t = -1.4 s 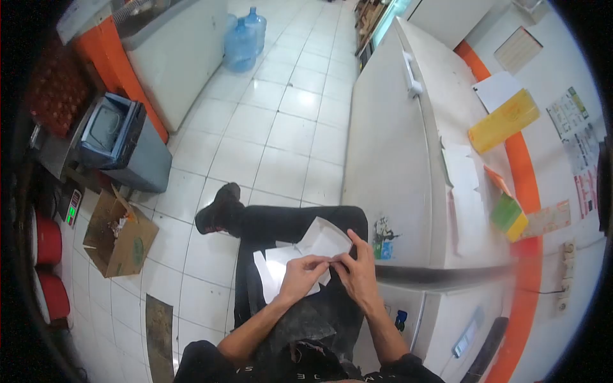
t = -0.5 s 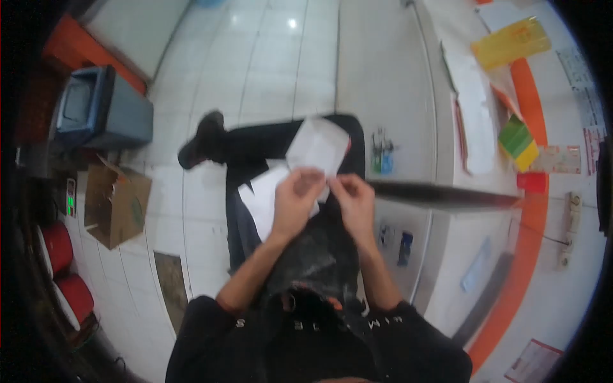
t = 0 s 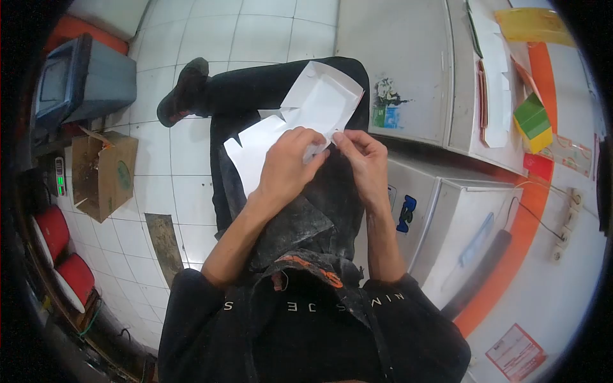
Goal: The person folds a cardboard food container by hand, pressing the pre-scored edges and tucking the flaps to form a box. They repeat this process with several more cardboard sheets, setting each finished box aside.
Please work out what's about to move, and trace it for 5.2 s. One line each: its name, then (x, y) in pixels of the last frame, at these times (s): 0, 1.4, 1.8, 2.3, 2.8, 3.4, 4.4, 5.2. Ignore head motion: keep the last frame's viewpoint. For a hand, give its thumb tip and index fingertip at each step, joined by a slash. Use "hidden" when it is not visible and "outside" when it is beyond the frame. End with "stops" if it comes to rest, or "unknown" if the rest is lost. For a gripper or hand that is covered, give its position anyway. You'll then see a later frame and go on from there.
yellow, green and orange cardboard food box: (299, 124) (282, 130) (283, 129) (285, 129) (287, 128) (284, 129) (272, 131) (287, 120)
left hand: (324, 157)/(319, 137) (298, 146)/(302, 142) (301, 149)/(304, 143) (307, 151)/(310, 142) (308, 148)/(309, 142) (303, 150)/(307, 143) (301, 155)/(304, 146) (274, 159)/(291, 150)
right hand: (338, 136)/(335, 136) (307, 152)/(316, 151) (309, 152)/(318, 152) (313, 150)/(319, 151) (314, 147)/(319, 148) (312, 149)/(318, 151) (317, 168)/(305, 158) (330, 149)/(331, 131)

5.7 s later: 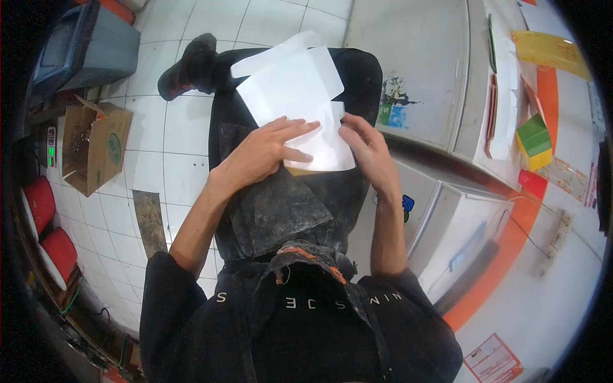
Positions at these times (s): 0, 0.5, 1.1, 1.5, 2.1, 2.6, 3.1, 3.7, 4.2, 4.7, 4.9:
yellow, green and orange cardboard food box: (301, 107) (286, 121) (289, 119) (293, 123) (299, 121) (283, 112) (303, 86) (566, 192) (541, 141) (536, 137) (536, 137)
left hand: (285, 153)/(310, 156) (311, 107)/(305, 124) (311, 105)/(314, 114) (306, 107)/(310, 113) (324, 133)/(327, 121) (316, 130)/(315, 116) (295, 106)/(291, 90) (304, 101)/(313, 91) (270, 99)/(278, 89) unknown
right hand: (338, 129)/(341, 114) (323, 156)/(326, 119) (327, 144)/(328, 131) (346, 127)/(348, 129) (345, 128)/(341, 127) (334, 129)/(332, 128) (319, 149)/(358, 101) (555, 189)/(567, 219) (536, 150)/(548, 163) unknown

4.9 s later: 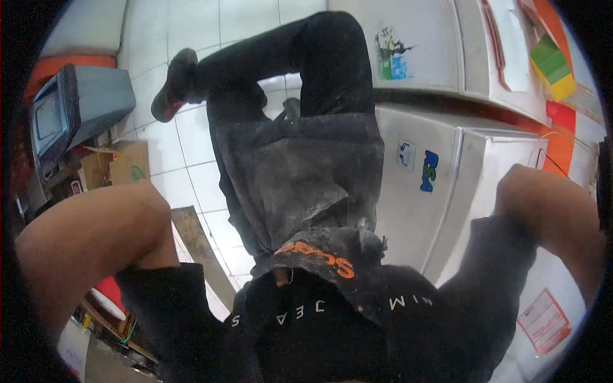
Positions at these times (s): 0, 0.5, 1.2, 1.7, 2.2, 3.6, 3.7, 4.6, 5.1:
yellow, green and orange cardboard food box: (511, 40) (511, 40) (511, 40) (511, 40) hidden (307, 30) (306, 32) (320, 10) (321, 5)

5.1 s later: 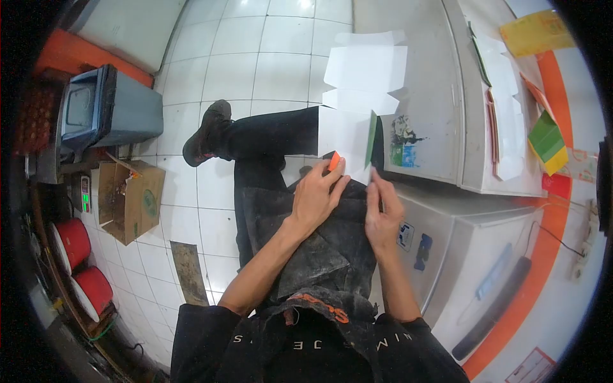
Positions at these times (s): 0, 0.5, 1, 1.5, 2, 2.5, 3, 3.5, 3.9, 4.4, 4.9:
yellow, green and orange cardboard food box: (356, 108) (347, 112) (333, 137) (325, 170) (317, 164) (319, 157) (311, 164) (313, 172) (296, 173) (284, 183) (289, 198)
left hand: (346, 179)/(344, 162) (346, 188)/(347, 169) (341, 183)/(353, 177) (359, 200)/(366, 192) (360, 172)/(362, 166) (351, 150)/(359, 148) (341, 147)/(346, 137) (345, 170)/(348, 152) (346, 183)/(352, 164) (347, 187)/(352, 169) (340, 188)/(348, 170)
right hand: (369, 185)/(372, 171) (375, 168)/(379, 154) (405, 162)/(402, 149) (396, 161)/(398, 144) (391, 172)/(389, 157) (360, 164)/(381, 141) (362, 160)/(362, 147) (365, 174)/(365, 162) (367, 175)/(370, 171) (365, 176)/(366, 172) (363, 182)/(363, 175)

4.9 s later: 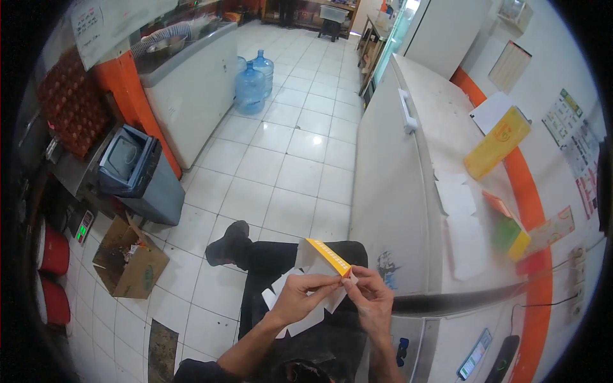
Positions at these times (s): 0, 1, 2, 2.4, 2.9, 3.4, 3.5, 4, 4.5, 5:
yellow, green and orange cardboard food box: (310, 279) (313, 282) (311, 280) (303, 282) (302, 285) (320, 231) (319, 232) (299, 217) (309, 221) (324, 250)
left hand: (334, 288)/(339, 278) (324, 279)/(333, 264) (334, 297)/(333, 290) (322, 296)/(320, 292) (330, 293)/(327, 285) (303, 249)/(307, 244) (301, 247)/(305, 241) (303, 252)/(304, 246) (312, 258)/(310, 249) (319, 266)/(320, 254)
right hand: (348, 284)/(348, 281) (322, 291)/(340, 264) (347, 280)/(344, 281) (338, 286)/(335, 290) (332, 288)/(331, 286) (320, 273)/(326, 265) (317, 272)/(324, 262) (317, 267)/(318, 262) (320, 268)/(321, 260) (330, 266)/(337, 255)

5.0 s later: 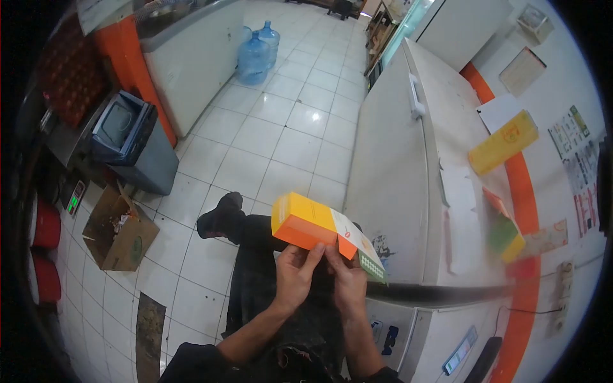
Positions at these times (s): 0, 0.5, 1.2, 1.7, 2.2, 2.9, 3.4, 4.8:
yellow, green and orange cardboard food box: (326, 230) (339, 240) (328, 233) (333, 238) (328, 241) (324, 234) (334, 242) (324, 241)
left hand: (320, 247)/(321, 234) (322, 247)/(329, 244) (319, 246)/(322, 238) (320, 249)/(324, 247) (322, 251)/(318, 239) (321, 254)/(315, 236) (321, 249)/(321, 237) (318, 255)/(316, 236)
right hand: (331, 248)/(337, 237) (335, 253)/(337, 244) (328, 250)/(330, 242) stops

